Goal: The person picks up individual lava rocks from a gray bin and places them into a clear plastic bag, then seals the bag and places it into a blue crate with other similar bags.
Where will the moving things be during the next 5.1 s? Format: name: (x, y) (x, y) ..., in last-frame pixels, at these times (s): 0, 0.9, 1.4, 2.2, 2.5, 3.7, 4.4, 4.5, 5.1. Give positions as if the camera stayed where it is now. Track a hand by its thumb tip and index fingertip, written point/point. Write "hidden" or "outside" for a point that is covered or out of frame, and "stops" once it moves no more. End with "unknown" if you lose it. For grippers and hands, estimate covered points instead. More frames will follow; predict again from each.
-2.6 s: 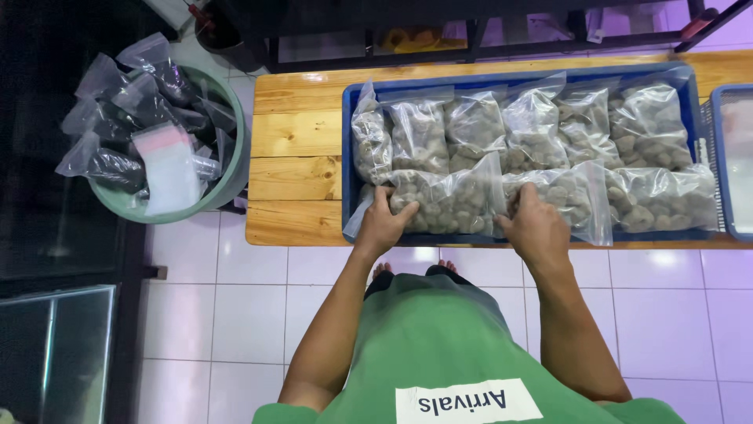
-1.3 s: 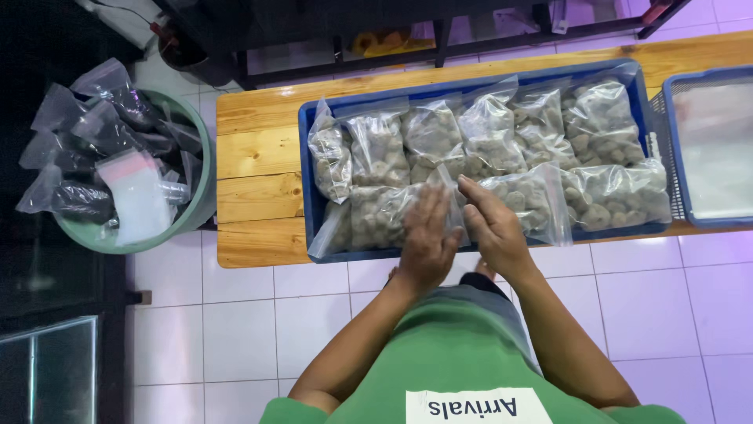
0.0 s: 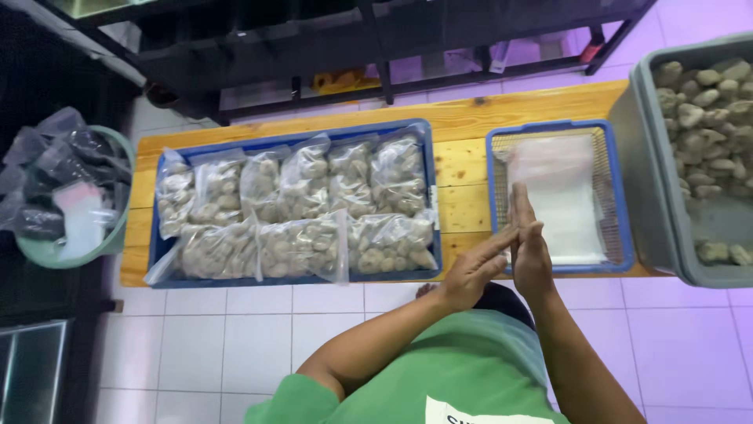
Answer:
clear plastic zip bag: hidden (554, 219) (577, 220) (603, 214) (632, 229) (629, 239) (631, 236) (672, 235) outside
left hand: (506, 262)/(520, 232) (558, 222)/(555, 221) (563, 213)/(567, 212) (506, 207)/(504, 208) (642, 232)/(627, 224) (618, 241)/(613, 247) (662, 255)/(676, 204) (687, 255)/(710, 202) outside
right hand: (544, 225)/(521, 186) (643, 202)/(610, 197) (628, 199)/(613, 185) (647, 206)/(645, 212) (632, 211)/(632, 220) (624, 229)/(610, 217) (647, 260)/(640, 222) (686, 259)/(676, 216) outside

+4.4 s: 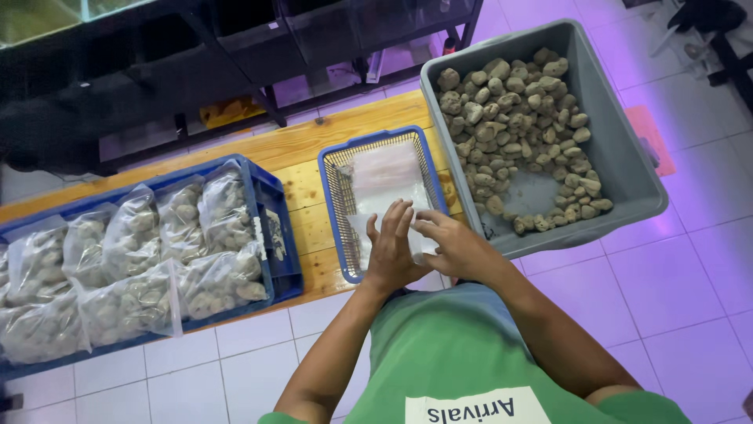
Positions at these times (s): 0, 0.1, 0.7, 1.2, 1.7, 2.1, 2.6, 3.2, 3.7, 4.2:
clear plastic zip bag: (400, 239) (425, 233) (580, 167) (535, 186) (526, 186) (531, 182) (518, 185) (522, 183) (523, 170) (522, 171)
small oblong lava rock: hidden hidden hidden hidden hidden (549, 170) (518, 203) (519, 205) hidden hidden
handful of gray lava rocks: hidden hidden hidden hidden hidden hidden hidden (515, 145) (520, 163) (514, 188)
left hand: (435, 249)/(412, 208) (453, 245)/(431, 203) (592, 190)/(559, 133) (555, 212)/(502, 154) (545, 215)/(496, 151) (550, 209)/(510, 146) (540, 214)/(492, 154) (542, 209)/(498, 150) (539, 194)/(498, 136) (540, 193)/(501, 139)
right hand: (421, 257)/(405, 226) (442, 251)/(421, 218) (641, 119)/(638, 111) (559, 184)/(561, 185) (582, 180)/(581, 177) (556, 155)/(558, 144) (495, 152)/(487, 145) (515, 167)/(507, 160) (572, 117)/(560, 97) (518, 147)/(526, 135)

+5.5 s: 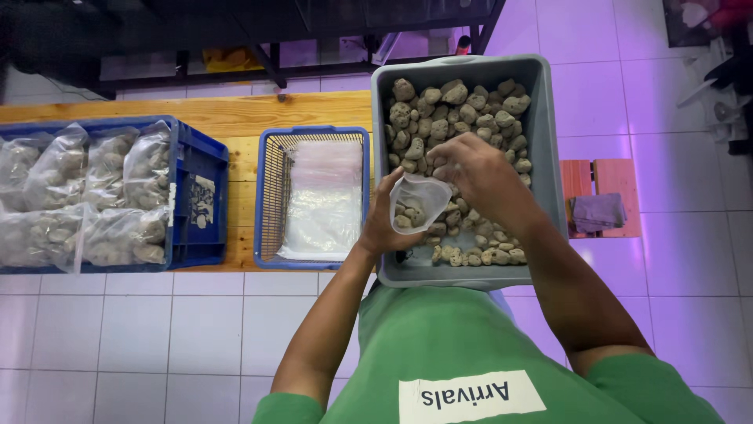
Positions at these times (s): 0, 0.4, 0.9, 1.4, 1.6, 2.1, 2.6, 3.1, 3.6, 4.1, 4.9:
pale pitted lava rock: hidden hidden hidden hidden hidden (458, 162) (435, 186) (413, 209) (413, 208) (411, 211) hidden
left hand: (430, 229)/(398, 168) (430, 230)/(399, 167) (433, 228)/(400, 164) (424, 227)/(389, 168) (429, 232)/(395, 170) (429, 228)/(396, 166) (426, 226)/(395, 166) (432, 231)/(400, 168) (431, 227)/(400, 165) (418, 232)/(382, 171) (419, 234)/(386, 171)
right hand: (435, 169)/(433, 153) (435, 184)/(443, 168) (431, 178)/(432, 164) (445, 164)/(446, 156) (449, 205)/(441, 181) (458, 168)/(461, 155) (466, 178)/(459, 167) (453, 203)/(459, 199) (423, 196)/(419, 171) (436, 203)/(428, 182) (436, 185)/(430, 160)

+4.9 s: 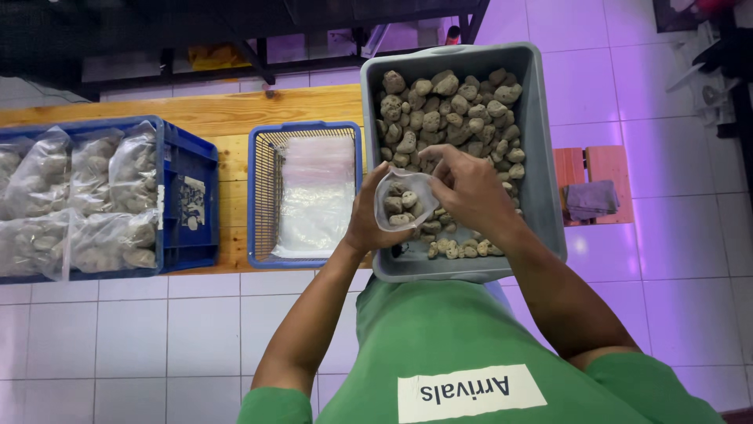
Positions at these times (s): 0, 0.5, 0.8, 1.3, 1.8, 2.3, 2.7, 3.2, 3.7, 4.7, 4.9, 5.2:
handful of gray lava rocks: hidden hidden hidden hidden hidden hidden (464, 176) (404, 206) hidden hidden hidden hidden
left hand: (415, 227)/(380, 164) (439, 228)/(390, 161) (432, 226)/(387, 165) (426, 227)/(385, 166) (425, 221)/(383, 164) (427, 222)/(386, 165) stops
right hand: (431, 177)/(425, 151) (432, 184)/(426, 157) (467, 201)/(460, 179) (466, 192)/(474, 190) (452, 140)/(454, 141) (460, 139)/(458, 135) (462, 184)/(463, 165) (456, 144)/(451, 134) (460, 197)/(450, 183) (431, 175)/(431, 155) (451, 165)/(449, 153) (444, 191)/(443, 185)

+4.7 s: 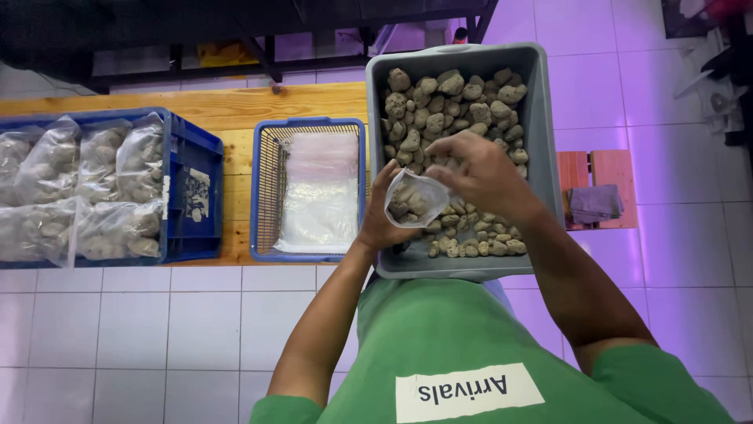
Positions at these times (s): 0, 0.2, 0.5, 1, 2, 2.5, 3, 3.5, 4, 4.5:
right hand: (432, 169)/(432, 150) (452, 162)/(451, 150) (445, 189)/(445, 182) (451, 161)/(452, 141) (480, 186)/(481, 183) (427, 200)/(424, 183) (441, 216)/(437, 197) (443, 216)/(447, 206) (451, 209)/(453, 203) (418, 191)/(410, 170)

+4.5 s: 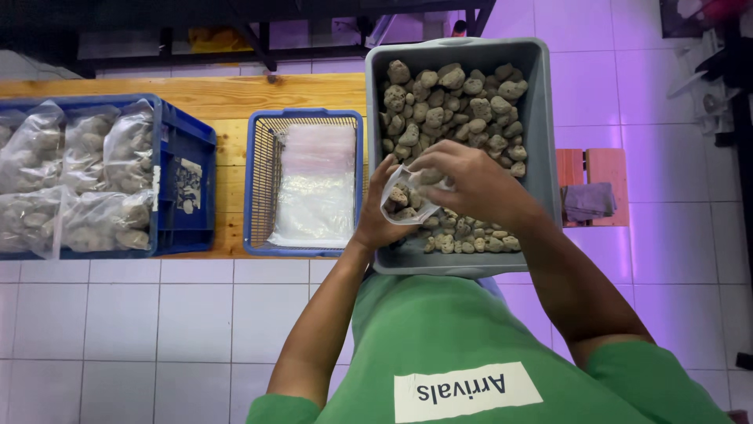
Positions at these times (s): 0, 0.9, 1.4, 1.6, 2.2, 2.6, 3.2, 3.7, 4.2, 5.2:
right hand: (419, 186)/(412, 165) (460, 199)/(456, 198) (429, 193)/(418, 170) (447, 140)/(441, 133) (430, 187)/(430, 179) (448, 167)/(453, 140) (456, 134)/(453, 130) (435, 219)/(444, 187) (451, 178)/(448, 159) (415, 228)/(418, 205)

